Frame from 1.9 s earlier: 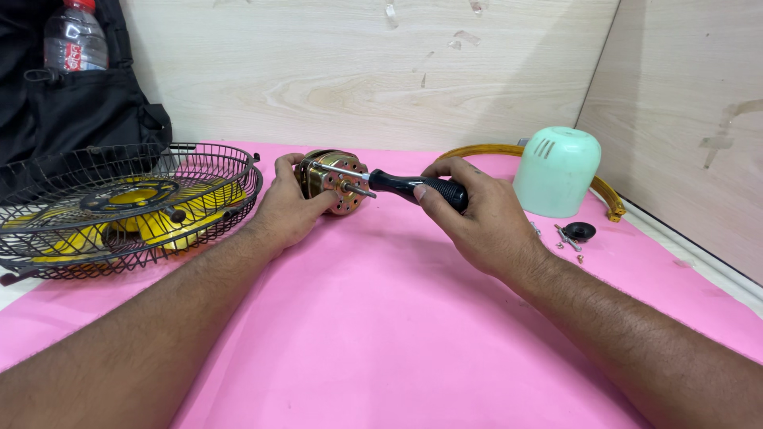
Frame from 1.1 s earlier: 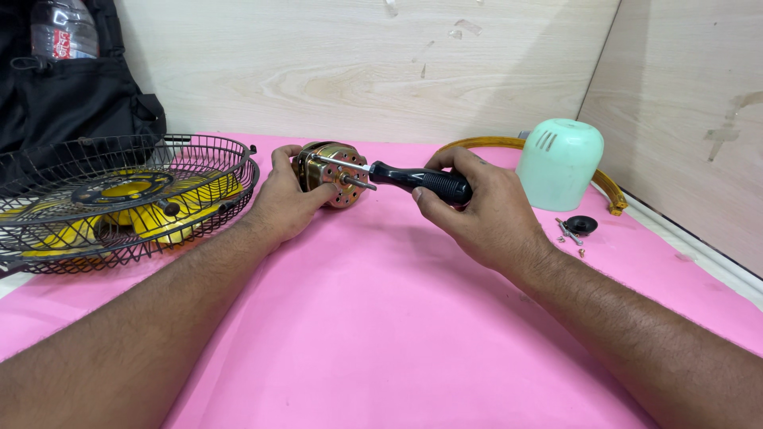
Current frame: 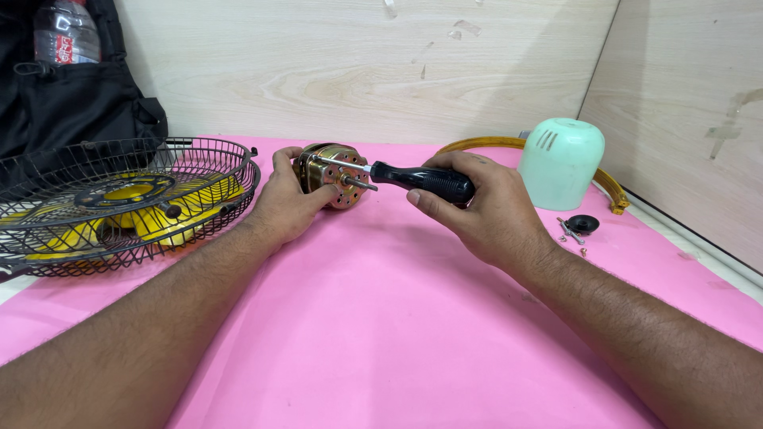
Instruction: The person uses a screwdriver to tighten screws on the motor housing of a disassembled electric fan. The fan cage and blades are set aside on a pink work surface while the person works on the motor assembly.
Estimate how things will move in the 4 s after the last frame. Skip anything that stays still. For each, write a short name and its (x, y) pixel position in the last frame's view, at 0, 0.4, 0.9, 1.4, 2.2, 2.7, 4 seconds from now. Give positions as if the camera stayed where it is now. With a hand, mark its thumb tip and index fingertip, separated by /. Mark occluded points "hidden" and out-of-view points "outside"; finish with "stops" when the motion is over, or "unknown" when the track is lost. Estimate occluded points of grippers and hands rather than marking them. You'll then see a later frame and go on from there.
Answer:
black-handled screwdriver: (393, 175) (393, 178) (397, 177) (404, 179) (416, 182) (422, 179) (422, 184)
brass-colored fan motor: (333, 176) (333, 176) (333, 177) (339, 177) (346, 172) (355, 173) (374, 176)
left hand: (336, 193)/(297, 153) (336, 192)/(297, 152) (338, 193)/(297, 153) (342, 195)/(296, 152) (353, 193)/(314, 155) (362, 192)/(323, 137) (375, 196)/(347, 140)
right hand: (411, 198)/(428, 174) (424, 176)/(429, 185) (420, 196)/(439, 180) (422, 205)/(442, 183) (440, 202)/(452, 193) (444, 192)/(457, 175) (446, 197)/(463, 170)

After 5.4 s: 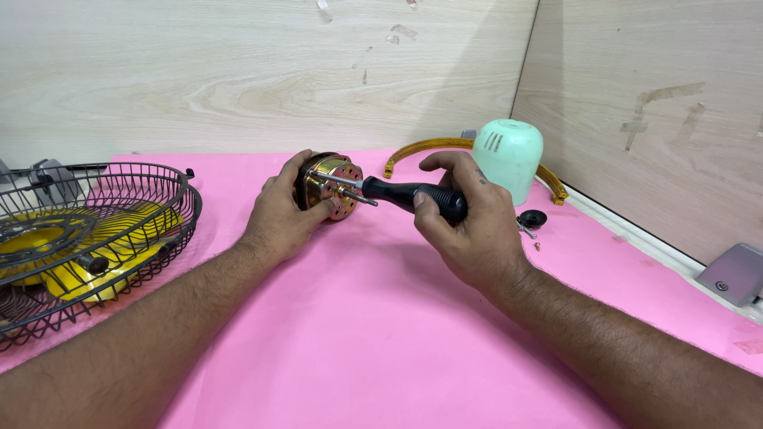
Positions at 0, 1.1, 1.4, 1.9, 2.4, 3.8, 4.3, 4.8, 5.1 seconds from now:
black-handled screwdriver: (389, 192) (383, 195) (385, 190) (380, 172) (380, 180) (377, 179) (377, 178) (375, 168) (378, 172)
brass-colored fan motor: (329, 186) (322, 186) (320, 187) (312, 184) stops
left hand: (336, 206)/(306, 152) (331, 206)/(299, 153) (330, 205)/(298, 155) (322, 203)/(285, 151) stops
right hand: (423, 198)/(429, 169) (410, 199)/(414, 196) (416, 189)/(415, 185) (410, 162)/(414, 163) (410, 165)/(413, 174) (410, 173)/(414, 164) (415, 169)/(421, 157) (406, 175)/(421, 141) (420, 158)/(412, 156)

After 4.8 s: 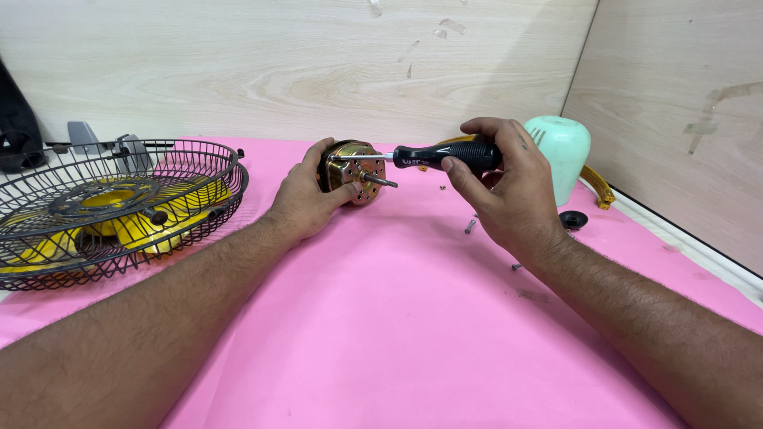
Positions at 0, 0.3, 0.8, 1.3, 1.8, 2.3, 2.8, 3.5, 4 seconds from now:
black-handled screwdriver: (417, 156) (420, 160) (420, 163) (416, 164) (417, 163) (417, 160) (412, 165) (375, 188) (380, 176)
left hand: (358, 190)/(329, 142) (358, 189)/(327, 142) (358, 191)/(327, 143) (358, 189)/(323, 141) (357, 189)/(322, 141) (356, 185)/(324, 140) (353, 186)/(314, 144) (335, 181)/(315, 158) (340, 180)/(306, 140)
right hand: (448, 164)/(467, 131) (464, 149)/(456, 147) (462, 155)/(455, 146) (450, 176)/(457, 129) (470, 139)/(459, 149) (454, 154)/(465, 141) (442, 168)/(454, 150) (397, 227)/(391, 177) (404, 203)/(413, 160)

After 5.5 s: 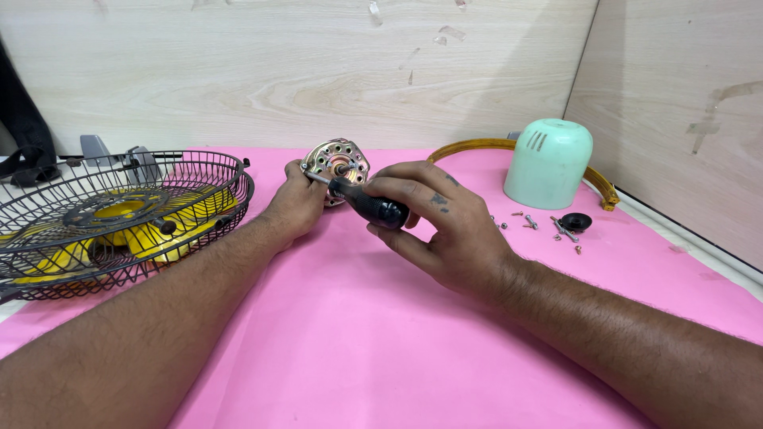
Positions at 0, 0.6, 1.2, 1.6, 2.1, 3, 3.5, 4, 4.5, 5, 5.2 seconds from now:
black-handled screwdriver: (353, 194) (380, 166) (394, 179) (394, 190) (406, 173) (390, 179) (391, 176) (392, 178) (389, 181) (384, 191) (385, 189)
left hand: (325, 173)/(301, 170) (336, 180)/(304, 161) (343, 192)/(308, 143) (336, 200)/(315, 140) (345, 190)/(309, 144) (347, 187)/(314, 142) (346, 188)/(316, 143) (346, 189)/(315, 144) (344, 188)/(314, 142) (343, 187)/(314, 142) (343, 188)/(302, 142)
right hand: (373, 232)/(366, 185) (404, 187)/(417, 143) (413, 194)/(427, 176) (413, 194)/(424, 173) (425, 180)/(431, 165) (408, 191)/(421, 173) (410, 189)/(423, 172) (410, 190)/(423, 174) (407, 200)/(419, 176) (403, 224)/(393, 185) (404, 220)/(395, 182)

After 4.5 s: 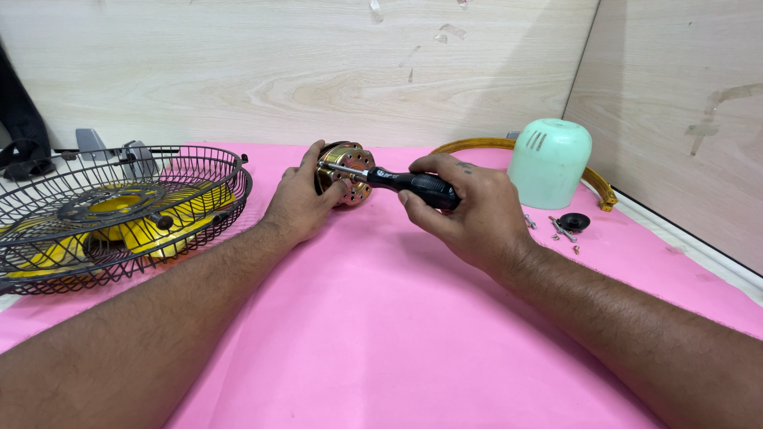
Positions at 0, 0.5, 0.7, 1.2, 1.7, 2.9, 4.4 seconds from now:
left hand: (345, 186)/(316, 140) (345, 185)/(316, 139) (344, 186)/(304, 139) (343, 185)/(309, 162) (345, 186)/(311, 159) (345, 186)/(305, 150) (344, 186)/(307, 160)
right hand: (410, 199)/(421, 175) (406, 223)/(396, 183) (406, 219)/(398, 181) (403, 210)/(404, 176) (403, 184)/(421, 177) (420, 147)/(421, 190) (415, 175)/(427, 136)

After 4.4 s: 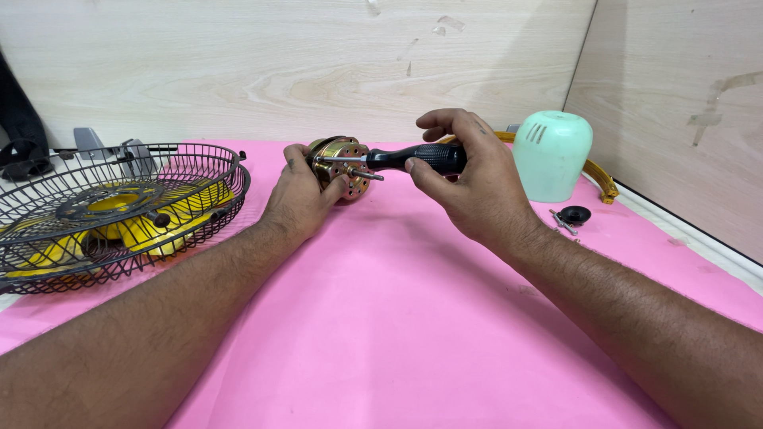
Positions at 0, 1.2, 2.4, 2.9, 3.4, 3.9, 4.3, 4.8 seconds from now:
right hand: (413, 167)/(425, 127) (414, 146)/(413, 142) (423, 147)/(422, 145) (406, 162)/(413, 129) (410, 158)/(420, 122) (412, 155)/(417, 134) (398, 169)/(404, 133) (413, 173)/(415, 127)

